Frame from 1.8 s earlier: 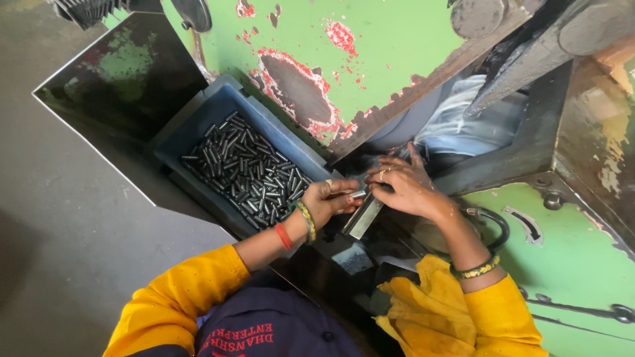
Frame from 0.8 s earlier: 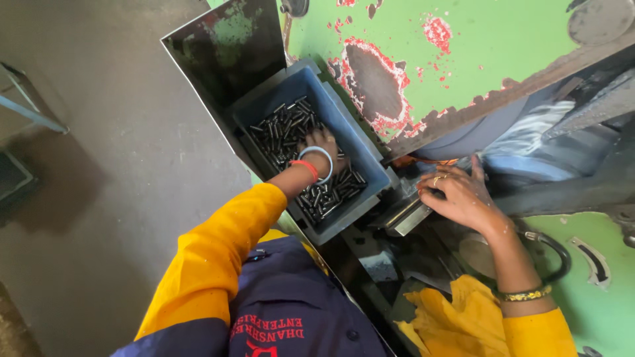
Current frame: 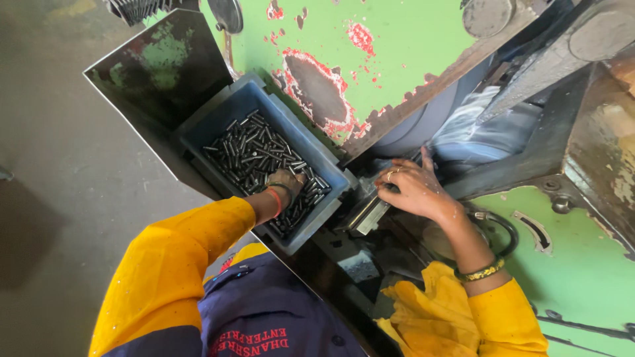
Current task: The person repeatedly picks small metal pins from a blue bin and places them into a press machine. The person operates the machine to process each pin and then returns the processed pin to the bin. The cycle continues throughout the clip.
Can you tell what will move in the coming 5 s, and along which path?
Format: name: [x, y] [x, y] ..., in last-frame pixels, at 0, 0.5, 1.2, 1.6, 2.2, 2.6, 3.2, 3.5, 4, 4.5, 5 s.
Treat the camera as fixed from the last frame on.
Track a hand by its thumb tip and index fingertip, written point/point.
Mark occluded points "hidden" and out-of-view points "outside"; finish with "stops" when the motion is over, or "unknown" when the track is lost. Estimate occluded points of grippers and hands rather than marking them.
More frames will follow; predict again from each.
handful of metal pins: hidden [287, 173] [315, 184] [338, 186] [365, 186] [358, 177] [272, 161] [325, 172] [360, 189] [360, 194] hidden
left hand: [301, 180]/[299, 174] [300, 163]/[302, 164] [324, 163]/[329, 160] [351, 173]/[352, 166] [374, 186]/[376, 181] [379, 179]/[375, 170] [278, 147]/[280, 139] [324, 177]/[329, 162] [360, 192]/[374, 181] [353, 197]/[361, 183] [360, 189]/[368, 187]
right hand: [381, 194]/[380, 187] [378, 192]/[379, 185] [378, 183]/[376, 178] [379, 182]/[380, 177] [384, 179]/[385, 175] [376, 187]/[377, 174] [376, 190]/[374, 182] [380, 184]/[375, 181] [371, 196]/[374, 178] [381, 184]/[376, 180] [376, 185]/[373, 170]

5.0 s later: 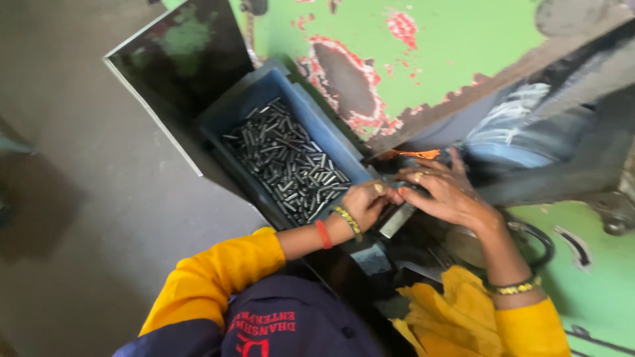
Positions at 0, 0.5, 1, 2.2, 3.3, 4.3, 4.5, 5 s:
handful of metal pins: hidden hidden hidden [302, 158] [375, 180] [319, 168] [342, 178] [382, 190]
left hand: [388, 199]/[397, 197] [345, 177]/[359, 173] [328, 155]/[276, 108] [305, 143]/[316, 149] [389, 162]/[391, 168] [320, 152]/[325, 141] [345, 166]/[352, 166] [401, 196]/[401, 193]
right hand: [405, 195]/[402, 178] [403, 209]/[398, 201] [407, 210]/[405, 202] [402, 196]/[400, 192] [398, 202]/[397, 186] [407, 190]/[403, 184] [407, 188]/[404, 183] [412, 183]/[404, 175]

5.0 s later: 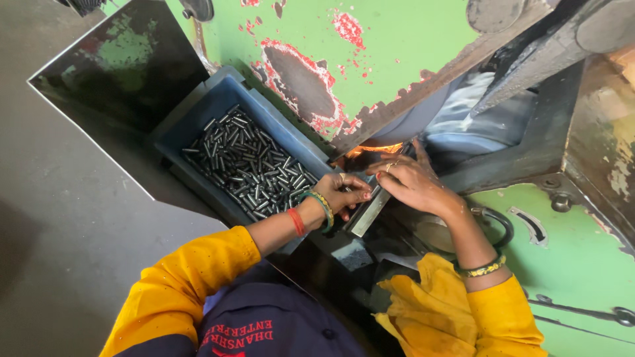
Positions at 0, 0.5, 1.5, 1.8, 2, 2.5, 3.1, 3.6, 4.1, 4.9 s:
handful of metal pins: [352, 190] [346, 200] [303, 168] [334, 187] [348, 191] [357, 192] [357, 206] [345, 188] [340, 191] [361, 187]
left hand: [371, 195]/[371, 192] [356, 203]/[357, 198] [310, 177]/[310, 149] [336, 194]/[341, 175] [345, 197]/[351, 190] [356, 191]/[367, 189] [354, 213]/[357, 203] [337, 201]/[364, 175] [348, 206]/[350, 187] [362, 192]/[369, 170]
right hand: [380, 181]/[372, 173] [376, 185]/[369, 181] [370, 198]/[370, 185] [373, 194]/[371, 183] [376, 191]/[372, 183] [368, 200]/[371, 182] [377, 190]/[372, 184] [371, 199]/[370, 184] [377, 190]/[373, 184] [376, 193]/[373, 178]

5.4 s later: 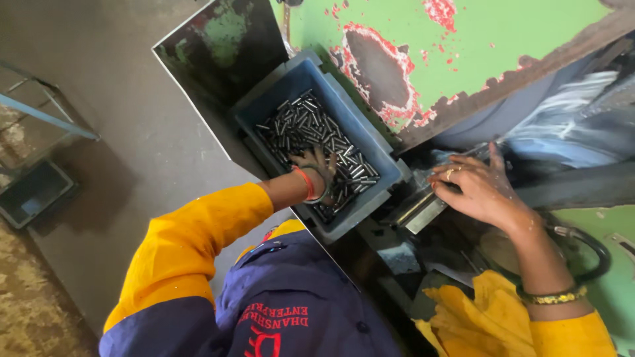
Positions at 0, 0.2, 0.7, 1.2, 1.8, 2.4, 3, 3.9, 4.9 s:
handful of metal pins: hidden hidden hidden [330, 143] [410, 187] [411, 176] [335, 161] [393, 184] [395, 179]
left hand: [329, 190]/[327, 160] [325, 187]/[340, 160] [330, 184]/[334, 169] [330, 124]/[340, 136] [425, 200]/[420, 191] [428, 181]/[425, 180] [345, 149]/[350, 147] [403, 175]/[413, 163] [408, 184]/[409, 178]
right hand: [435, 190]/[433, 181] [437, 194]/[434, 187] [436, 196]/[434, 190] [436, 185]/[434, 179] [442, 179]/[443, 174] [432, 186]/[434, 174] [438, 186]/[436, 182] [431, 191]/[430, 179] [439, 186]/[436, 179]

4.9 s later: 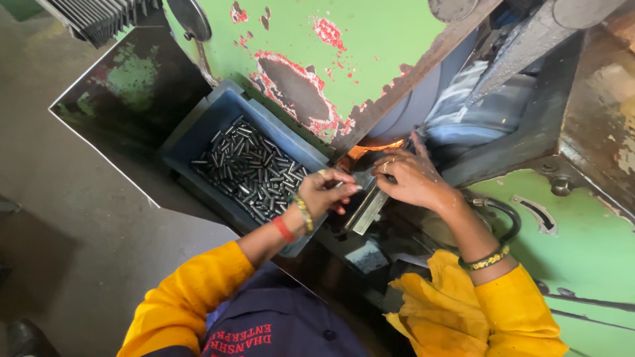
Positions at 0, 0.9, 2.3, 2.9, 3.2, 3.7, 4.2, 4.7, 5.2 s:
handful of metal pins: [339, 185] [340, 183] [341, 179] [358, 195] [357, 188] [361, 187] [365, 196] hidden hidden
left hand: [352, 187]/[352, 182] [348, 194]/[354, 166] [350, 189]/[352, 160] [365, 201]/[364, 195] [358, 190]/[374, 180] [355, 196]/[362, 180] [361, 204]/[365, 194] [329, 164]/[338, 153] [278, 195]/[286, 163]
right hand: [380, 183]/[377, 177] [372, 192]/[372, 182] [374, 187]/[372, 175] [380, 181]/[376, 176] [369, 193]/[374, 176] [376, 188]/[375, 178] [381, 179]/[377, 177] [373, 189]/[373, 182] [378, 187]/[378, 179]

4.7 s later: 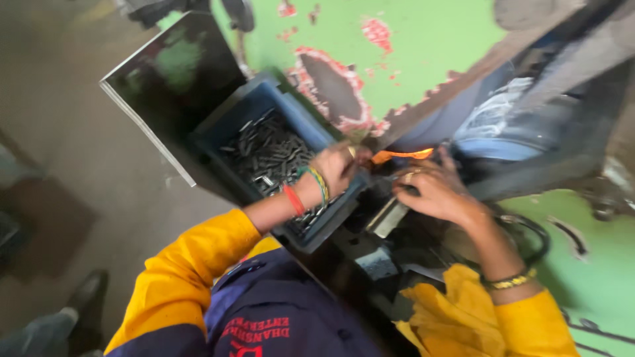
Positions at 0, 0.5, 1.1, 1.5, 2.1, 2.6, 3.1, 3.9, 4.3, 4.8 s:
handful of metal pins: hidden hidden hidden [310, 162] [335, 166] [370, 190] [371, 185] [376, 197] [376, 191] [378, 201]
left hand: [356, 165]/[366, 156] [298, 192]/[309, 161] [311, 196]/[318, 186] [330, 154]/[324, 152] [343, 173]/[350, 162] [382, 197]/[385, 193] [370, 184]/[381, 178] [391, 207]/[390, 199] [375, 190]/[385, 182] [386, 203]/[384, 197]
right hand: [397, 196]/[397, 189] [402, 194]/[402, 186] [401, 196]/[399, 189] [399, 196]/[398, 190] [402, 183]/[400, 179] [407, 183]/[405, 179] [395, 196]/[396, 183] [408, 185]/[404, 181] [395, 199]/[397, 184] [403, 184]/[399, 180]

